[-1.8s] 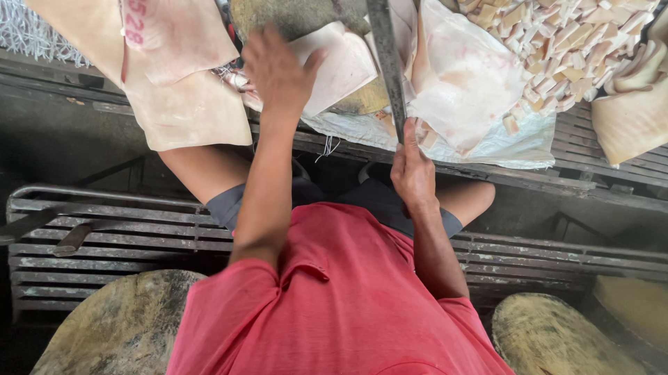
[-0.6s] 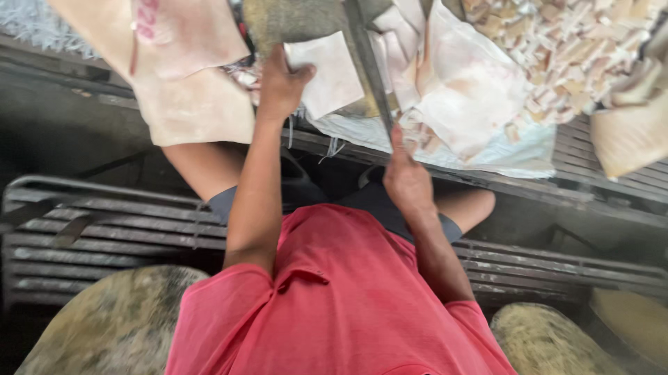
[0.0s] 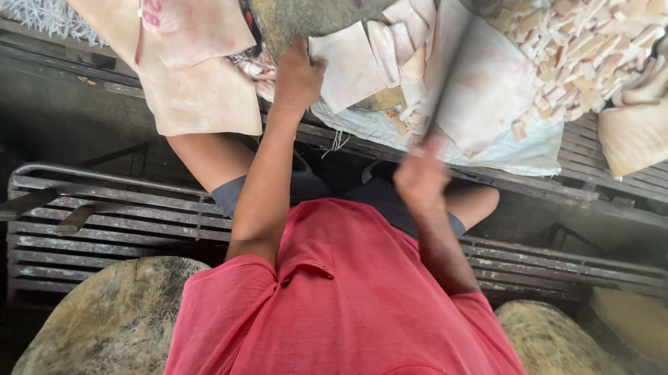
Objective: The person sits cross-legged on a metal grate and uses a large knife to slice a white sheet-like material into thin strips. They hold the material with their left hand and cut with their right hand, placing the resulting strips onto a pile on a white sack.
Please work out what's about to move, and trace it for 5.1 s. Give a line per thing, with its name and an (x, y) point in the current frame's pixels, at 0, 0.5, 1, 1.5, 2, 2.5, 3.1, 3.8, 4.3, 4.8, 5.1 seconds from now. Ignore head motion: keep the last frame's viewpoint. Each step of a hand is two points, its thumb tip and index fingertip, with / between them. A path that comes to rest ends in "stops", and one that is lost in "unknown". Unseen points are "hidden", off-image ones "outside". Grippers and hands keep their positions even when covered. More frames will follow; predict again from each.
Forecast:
large knife: (447, 78) (506, 75) (375, 61) (385, 71) (347, 74) (455, 81) (475, 71) (475, 74) (470, 71) (473, 65) (480, 60)
small white pork skin piece: (347, 65) (347, 55) (347, 52) (341, 63) (334, 69) (380, 43) outside outside (454, 32) (408, 62) (382, 39)
left hand: (323, 58)/(309, 46) (325, 43)/(312, 35) (337, 61)/(314, 43) (327, 73)/(316, 68) (325, 80)/(316, 75) (396, 75)/(371, 49) outside (442, 21)/outside (468, 31)/(446, 4) (406, 58)/(422, 51) (382, 18)/(390, 8)
right hand: (412, 150)/(429, 122) (458, 152)/(499, 126) (393, 148)/(405, 111) (393, 152)/(408, 119) (376, 153)/(382, 119) (450, 151)/(467, 119) (459, 142)/(480, 112) (453, 136)/(477, 110) (450, 128)/(472, 102) (451, 128)/(474, 100) (454, 127)/(477, 98)

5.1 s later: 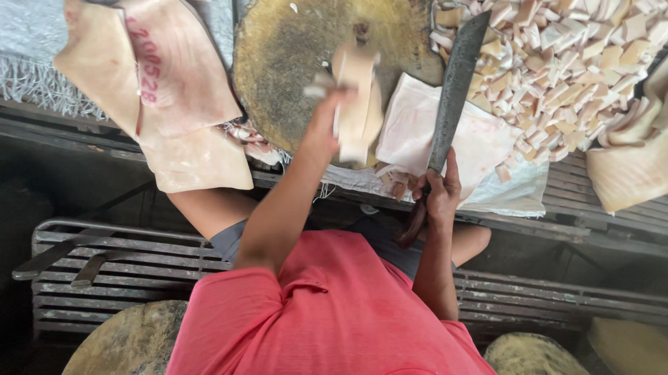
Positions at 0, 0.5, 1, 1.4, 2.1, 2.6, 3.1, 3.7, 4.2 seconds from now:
large knife: (449, 115) (449, 108) (459, 110) (449, 126) (375, 138) (366, 153) (353, 139) (359, 131) (410, 130)
large white pork skin sheet: (438, 133) (438, 126) (451, 128) (367, 102) (339, 120) (325, 127) (319, 132) (304, 141) (321, 150)
left hand: (352, 88)/(362, 76) (408, 91)/(388, 69) (453, 82)/(452, 70) (303, 65)/(298, 60) (316, 145)/(313, 138) (305, 146)/(306, 138) (306, 166)/(309, 161) (299, 166)/(301, 157) (306, 138)/(293, 118)
right hand: (431, 175)/(450, 147) (430, 169)/(450, 142) (440, 167)/(462, 142) (431, 192)/(456, 162) (387, 207)/(399, 181) (386, 224)/(391, 198) (370, 204)/(376, 177) (375, 207)/(383, 179) (410, 197)/(422, 169)

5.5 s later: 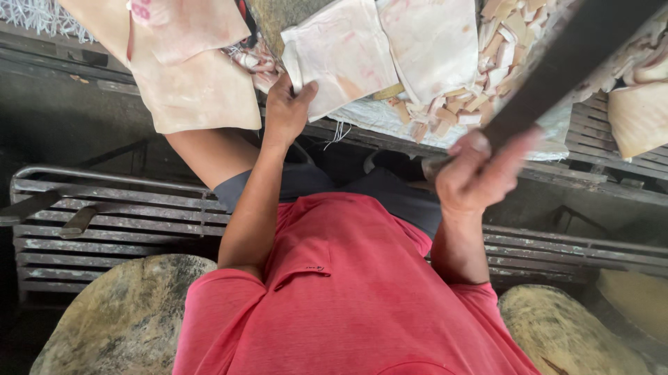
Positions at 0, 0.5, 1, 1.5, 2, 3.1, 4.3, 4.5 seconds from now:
large knife: (548, 83) (393, 56) (436, 51) (377, 66) (412, 49) (468, 60) (526, 59) (377, 57)
large white pork skin sheet: (340, 57) (321, 52) (322, 57) (303, 76) (351, 50) (343, 53) (350, 48) (344, 52)
white pork skin half sheet: (430, 44) (430, 44) (430, 44) (430, 44) (454, 37) stops
left hand: (314, 83)/(311, 77) (302, 78)/(299, 67) (302, 74)/(299, 73) (288, 72)/(290, 60) (334, 29)/(330, 31) (326, 65)/(309, 57) (334, 66)/(318, 56) (333, 68)/(320, 56)
right hand: (456, 142)/(498, 116) (403, 141)/(412, 106) (415, 131)/(437, 106) (392, 153)/(401, 122) (418, 131)/(429, 98) (444, 141)/(475, 109) (451, 145)/(487, 115) (397, 137)/(405, 101)

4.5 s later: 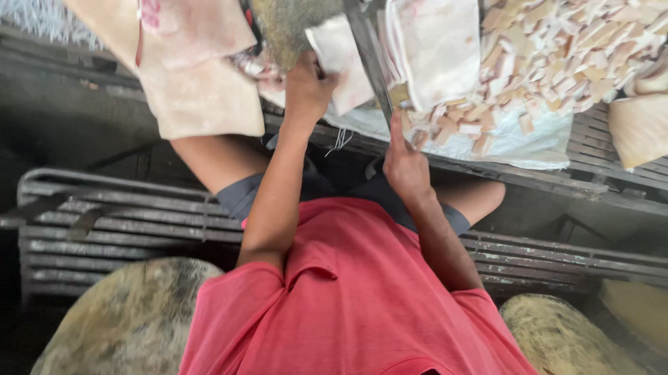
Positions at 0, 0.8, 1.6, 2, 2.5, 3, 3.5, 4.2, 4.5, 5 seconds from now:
large knife: (374, 68) (383, 74) (441, 76) (437, 72) (446, 79) (421, 82) (412, 85) (415, 81) (435, 75) (429, 77)
large white pork skin sheet: (342, 63) (357, 58) (385, 16) (396, 23) (408, 30) (379, 53) (330, 75) hidden hidden hidden
white pork skin half sheet: (438, 50) (438, 50) (438, 50) (438, 50) (463, 44) (429, 65) (395, 70) (395, 70) (397, 70) (353, 45)
left hand: (332, 78)/(318, 67) (336, 86)/(323, 72) (412, 46)/(370, 16) (424, 27)/(385, 8) (437, 37)/(405, 13) (395, 65)/(385, 37) (346, 88)/(349, 61) (386, 22)/(373, 3) (401, 45)/(392, 21) (328, 48)/(317, 44)
right hand: (394, 146)/(401, 110) (394, 149)/(407, 117) (429, 145)/(449, 114) (425, 139)/(444, 107) (427, 139)/(448, 106) (421, 158)/(439, 127) (409, 148)/(426, 116) (410, 143)/(427, 112) (418, 140)/(440, 111) (420, 148)/(442, 115)

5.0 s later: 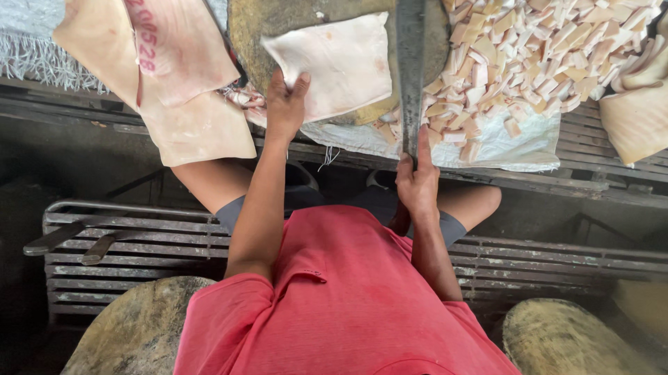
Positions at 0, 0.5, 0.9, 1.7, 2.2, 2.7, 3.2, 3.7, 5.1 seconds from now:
large knife: (410, 89) (377, 90) (479, 97) (455, 96) (396, 90) (374, 88) (382, 92) (465, 91) (376, 86)
white pork skin half sheet: (334, 65) (326, 83) (329, 85) (318, 94) (332, 84) (329, 79) (323, 80) (317, 90) (334, 89)
left hand: (309, 70)/(301, 66) (311, 102)/(301, 89) (309, 105)/(300, 90) (307, 119)/(300, 104) (322, 101)/(311, 87) (323, 91)/(312, 78) (317, 95)/(306, 80) (313, 104)/(303, 88) (306, 93)/(288, 77)
right hand: (407, 158)/(426, 124) (396, 162)/(401, 132) (422, 166)/(444, 151) (422, 167)/(443, 147) (405, 160)/(416, 130) (396, 159)/(402, 131) (396, 172)/(402, 140) (413, 158)/(438, 137) (390, 160)/(399, 132)

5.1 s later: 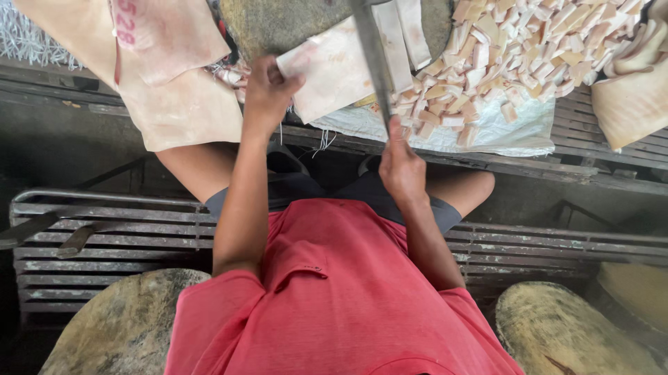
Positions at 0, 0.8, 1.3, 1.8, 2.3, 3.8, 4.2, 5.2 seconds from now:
large knife: (377, 68) (378, 70) (376, 62) (537, 100) (387, 64) (445, 61) (382, 77) (409, 82)
white pork skin half sheet: (332, 71) (329, 79) (344, 67) (349, 68) (343, 62) (365, 51) (342, 34) (352, 27)
left hand: (303, 74)/(283, 57) (305, 82)/(299, 66) (321, 71)/(311, 58) (320, 73)/(310, 59) (327, 65)/(315, 54) (370, 81)/(327, 40) (380, 51)/(333, 13) (375, 45)/(363, 22)
right hand: (391, 147)/(400, 116) (399, 142)/(407, 111) (392, 141)/(401, 108) (435, 159)/(467, 148) (394, 139)/(406, 107) (452, 133)/(463, 101) (414, 148)/(415, 118) (418, 151)/(429, 120)

